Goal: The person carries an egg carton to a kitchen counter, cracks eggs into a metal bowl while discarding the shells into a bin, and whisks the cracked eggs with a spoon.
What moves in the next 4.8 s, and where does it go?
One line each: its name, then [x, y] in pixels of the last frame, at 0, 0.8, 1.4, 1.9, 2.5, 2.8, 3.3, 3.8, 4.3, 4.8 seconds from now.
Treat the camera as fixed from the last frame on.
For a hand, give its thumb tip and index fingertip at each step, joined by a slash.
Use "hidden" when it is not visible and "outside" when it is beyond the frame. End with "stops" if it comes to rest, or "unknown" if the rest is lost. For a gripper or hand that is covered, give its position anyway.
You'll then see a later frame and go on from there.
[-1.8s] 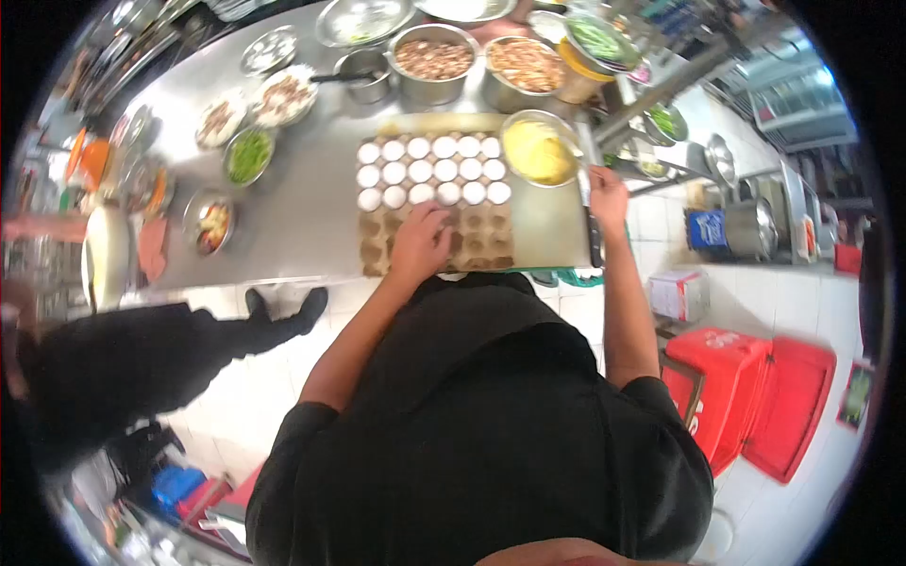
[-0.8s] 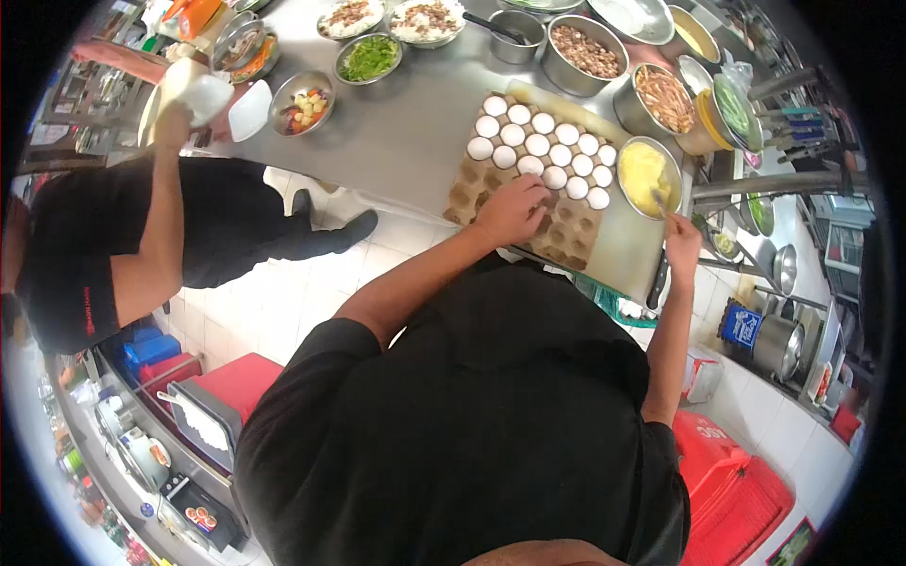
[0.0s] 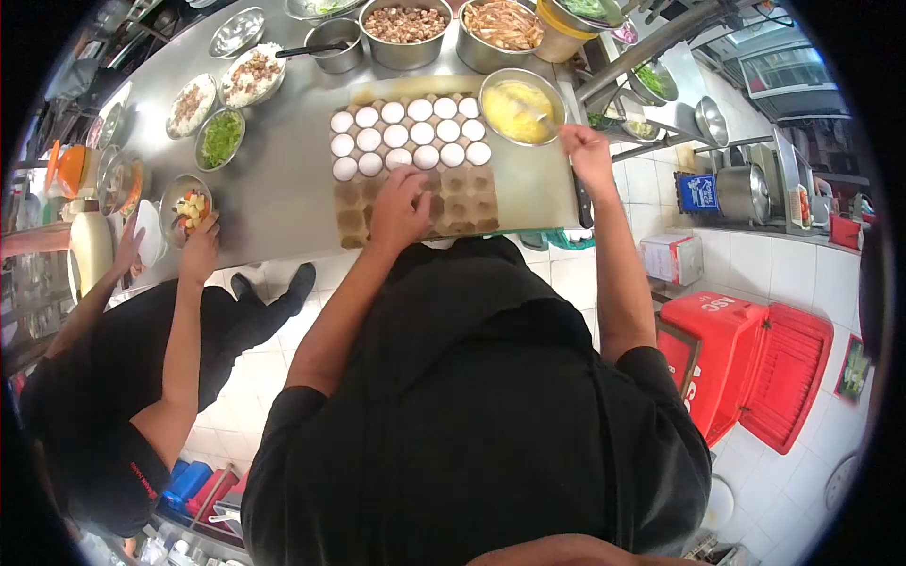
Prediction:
metal mixing bowl: [521, 106] [521, 106] [521, 106] [521, 106] [521, 106] [520, 110] [534, 113] outside outside outside
metal spoon: [541, 119] [545, 142] [547, 120] [580, 150] [553, 156] [553, 162] [554, 173] stops
left hand: [428, 194]/[425, 179] [425, 209]/[423, 192] [417, 190]/[417, 176] [428, 195]/[425, 180] [428, 190]/[426, 175] [428, 196]/[426, 181] [429, 201]/[429, 186] [416, 210]/[415, 193] [418, 222]/[416, 206] [415, 232]/[413, 214]
right hand: [561, 133]/[557, 131] [560, 148]/[559, 144] [552, 136]/[548, 135] [582, 172]/[583, 167] [553, 180]/[561, 172] [525, 151]/[544, 137] [538, 158]/[552, 152] [542, 9]/[560, 9] outside outside

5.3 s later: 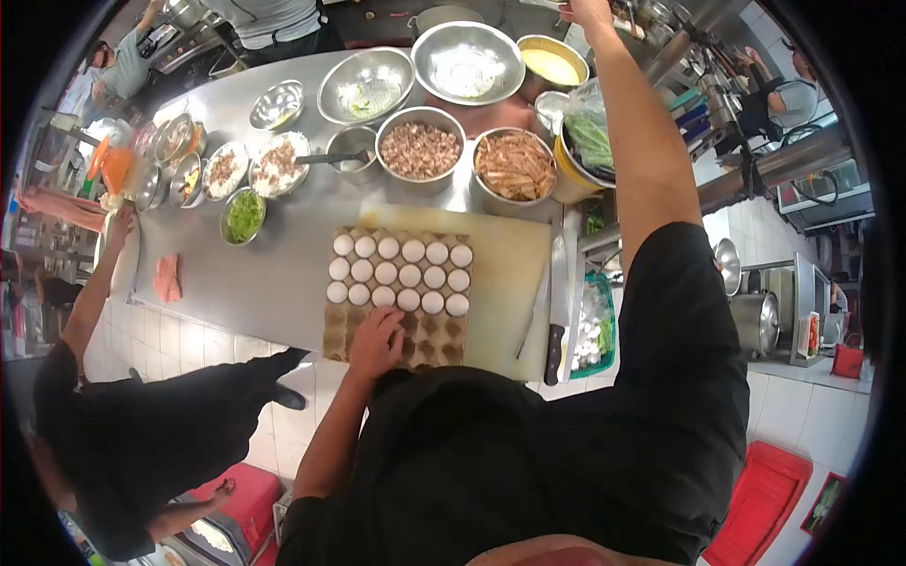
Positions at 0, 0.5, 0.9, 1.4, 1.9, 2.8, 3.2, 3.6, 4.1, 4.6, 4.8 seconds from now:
metal mixing bowl: [549, 4] [529, 155] [525, 225] [526, 232] stops
white egg: [456, 304] [456, 304] [456, 304] [456, 304] [456, 304] [437, 263] [460, 269] [586, 301] [583, 360] [604, 347] [608, 288]
white egg: [384, 296] [384, 296] [384, 296] [384, 296] [384, 296] [384, 296] [384, 296] [384, 296] [396, 270] [390, 268] [384, 272]
left hand: [400, 331]/[401, 315] [408, 325]/[408, 306] [395, 299]/[397, 281] [367, 292]/[370, 272] [333, 292]/[332, 272] [376, 283]/[372, 260] [399, 284]/[395, 259] [413, 269]/[411, 240] [389, 273]/[385, 254] [382, 265]/[377, 250] [381, 271]/[375, 254]
right hand: outside [557, 206]/[572, 189] [521, 275]/[546, 252] [480, 353]/[485, 322] [561, 391]/[573, 367] [438, 285]/[431, 263] [456, 284]/[454, 265] [569, 310]/[582, 284] [589, 359]/[591, 351] [610, 342]/[614, 334] [597, 284]/[608, 266]

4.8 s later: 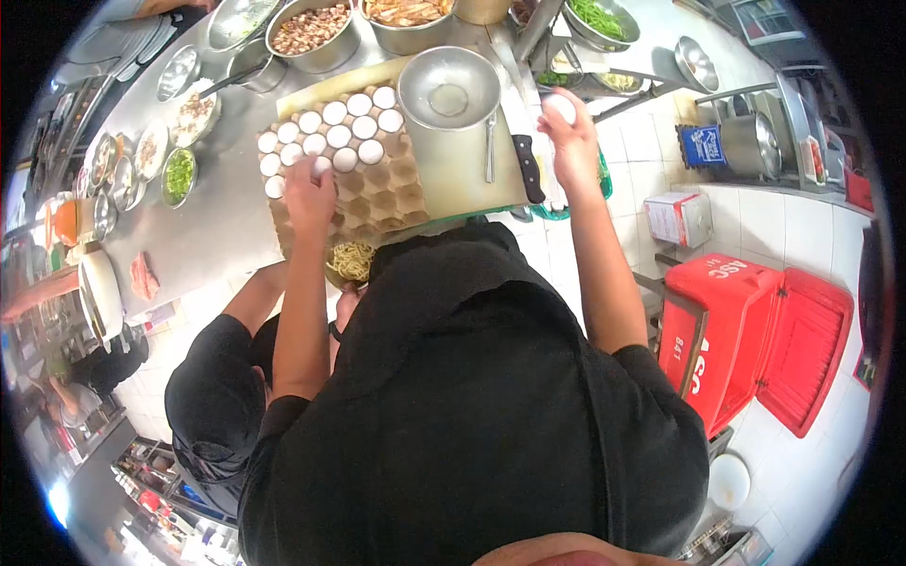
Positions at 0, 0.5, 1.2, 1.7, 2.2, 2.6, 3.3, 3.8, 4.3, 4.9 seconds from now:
white egg: [558, 109] [461, 51] [556, 57] hidden hidden hidden hidden hidden hidden hidden
white egg: [369, 150] [369, 150] [369, 150] [369, 150] [384, 137] [614, 170] [589, 136] [461, 49] [535, 24] hidden
white egg: [344, 158] [344, 158] [344, 158] [351, 146] [358, 149] [347, 137] [343, 137] [344, 139] [352, 131] [384, 132]
white egg: [320, 166] [311, 157] [306, 173] [342, 159] [354, 162] [329, 152] [332, 166] [329, 169] [344, 157] [370, 158]
left hand: [327, 170]/[316, 157] [310, 158]/[301, 150] [296, 158]/[300, 147] [355, 152]/[345, 134] [365, 155]/[353, 142] [343, 140]/[334, 134] [331, 145]/[330, 134] [334, 145]/[331, 135] [343, 138]/[341, 126] [372, 136]/[369, 123]
right hand: [547, 109]/[555, 92] [449, 49]/[472, 48] [558, 35]/[552, 32] [497, 103]/[506, 75] [392, 145]/[388, 124] [620, 169]/[622, 158] [579, 132]/[587, 120] [453, 50]/[471, 42] [537, 15]/[529, 15] [560, 129]/[577, 107]

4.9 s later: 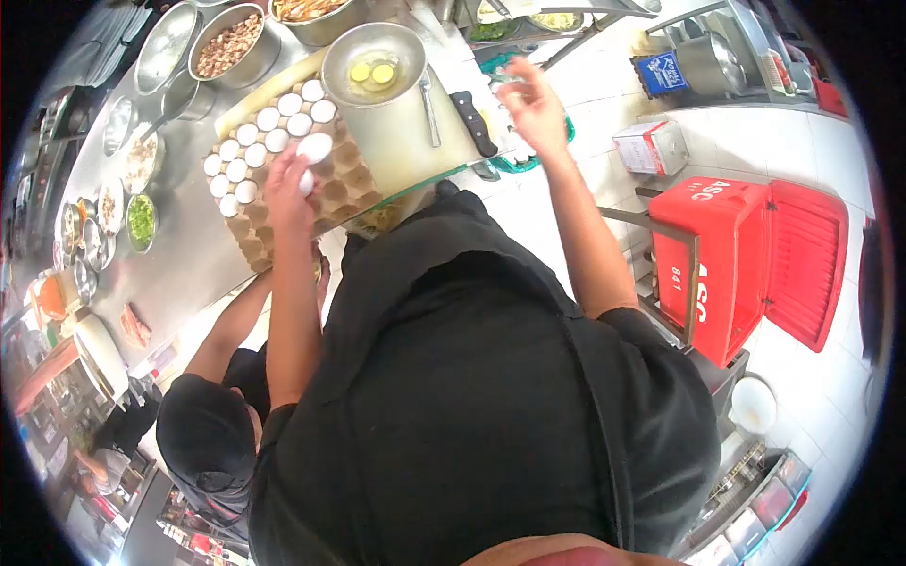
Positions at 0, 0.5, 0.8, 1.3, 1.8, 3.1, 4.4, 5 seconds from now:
white egg: [314, 147] [470, 127] [570, 139] [541, 135] [410, 31] hidden hidden hidden
white egg: [304, 181] [345, 171] [230, 223] [227, 215] [226, 215] [338, 185] [283, 179] [242, 224]
white egg: [245, 191] [245, 191] [245, 191] [245, 191] [245, 191] [360, 165] [625, 181] [550, 154]
left hand: [302, 156]/[298, 143] [364, 159]/[355, 149] [239, 206]/[225, 206] [238, 201]/[220, 202] [232, 202]/[222, 203] [346, 169]/[344, 156] [300, 163]/[294, 155] [255, 207]/[238, 200]
right hand: [497, 97]/[512, 68] [463, 138]/[460, 117] [575, 134]/[578, 135] [548, 131]/[542, 129] [392, 35]/[408, 22] [386, 180]/[381, 129] [628, 176]/[631, 175] [553, 147]/[556, 141]

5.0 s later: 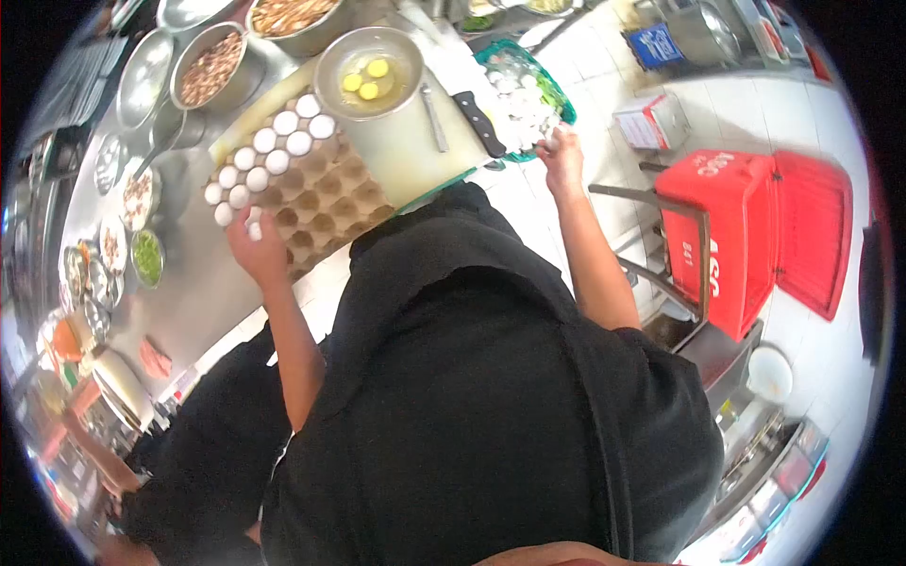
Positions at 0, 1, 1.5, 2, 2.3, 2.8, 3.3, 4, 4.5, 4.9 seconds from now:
white egg: [255, 231] [269, 210] [264, 235] [266, 236] [272, 239] [273, 240] [264, 246] [268, 244] [265, 235] [267, 229]
white egg: [552, 137] [385, 45] outside [448, 60] hidden hidden hidden hidden hidden hidden
white egg: [251, 215] [270, 194] [249, 208] [252, 213] [259, 216] [259, 215] [253, 222] [256, 220] [254, 207] [257, 202]
white egg: [321, 126] [321, 126] [321, 126] [321, 126] [331, 122] [346, 87] [557, 118] [544, 132] [374, 26] [357, 1]
left hand: [266, 213]/[249, 208] [276, 197]/[259, 196] [243, 224]/[241, 210] [245, 230]/[250, 213] [251, 232]/[256, 215] [251, 230]/[256, 216] [247, 235]/[250, 222] [251, 233]/[250, 218] [246, 222]/[244, 204] [250, 216]/[245, 199]
right hand: [555, 130]/[557, 124] [376, 53]/[386, 36] outside [436, 62]/[430, 34] [349, 124]/[331, 119] [356, 66]/[343, 62] [556, 110]/[564, 105] [556, 119]/[548, 118] [365, 35]/[379, 19] [346, 7]/[360, 2]

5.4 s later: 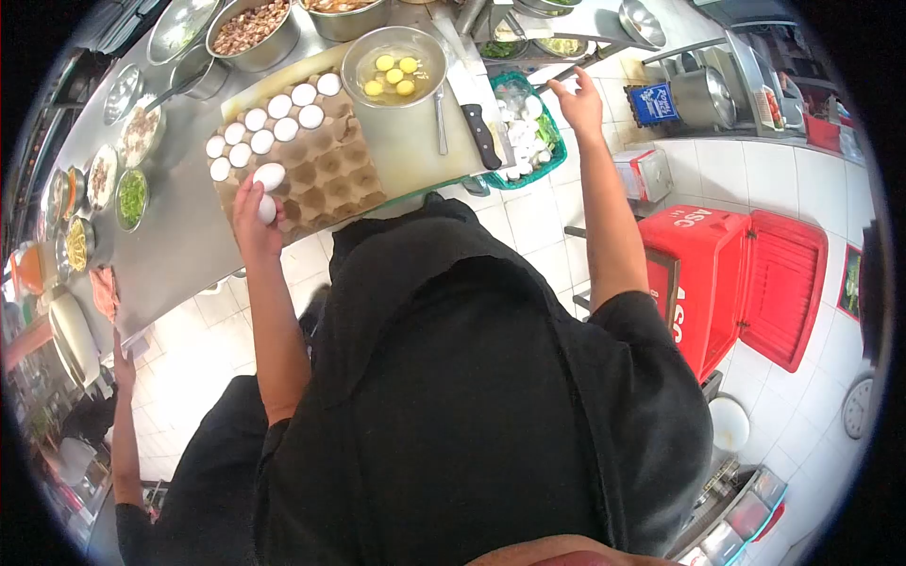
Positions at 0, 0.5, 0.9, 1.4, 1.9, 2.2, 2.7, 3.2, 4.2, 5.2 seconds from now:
cardboard egg tray: [294, 157] [294, 157] [294, 157] [294, 157] [294, 157] [294, 157] [294, 157] [294, 157] [286, 177] [304, 192]
white egg: [266, 208] [387, 196] [289, 217] [325, 206] [317, 218] [312, 231] [303, 226] [359, 180] [533, 174] [398, 44]
white egg: [268, 177] [425, 163] [527, 161] [517, 174] [426, 47] [382, 41] [530, 28] hidden hidden hidden
left hand: [257, 182]/[257, 169] [401, 169]/[401, 157] [289, 190]/[291, 178] [326, 180]/[328, 170] [313, 192]/[317, 183] [306, 205]/[310, 195] [292, 205]/[300, 194] [342, 162]/[356, 150] [228, 210]/[204, 209] [248, 228]/[242, 220]
right hand: [550, 79]/[577, 68] [417, 179]/[412, 148] [529, 155]/[534, 152] [524, 164]/[517, 162] [412, 48]/[426, 34] [369, 44]/[394, 36] [513, 25]/[519, 19] [454, 145]/[457, 109] [538, 172]/[535, 159] [383, 49]/[404, 35]

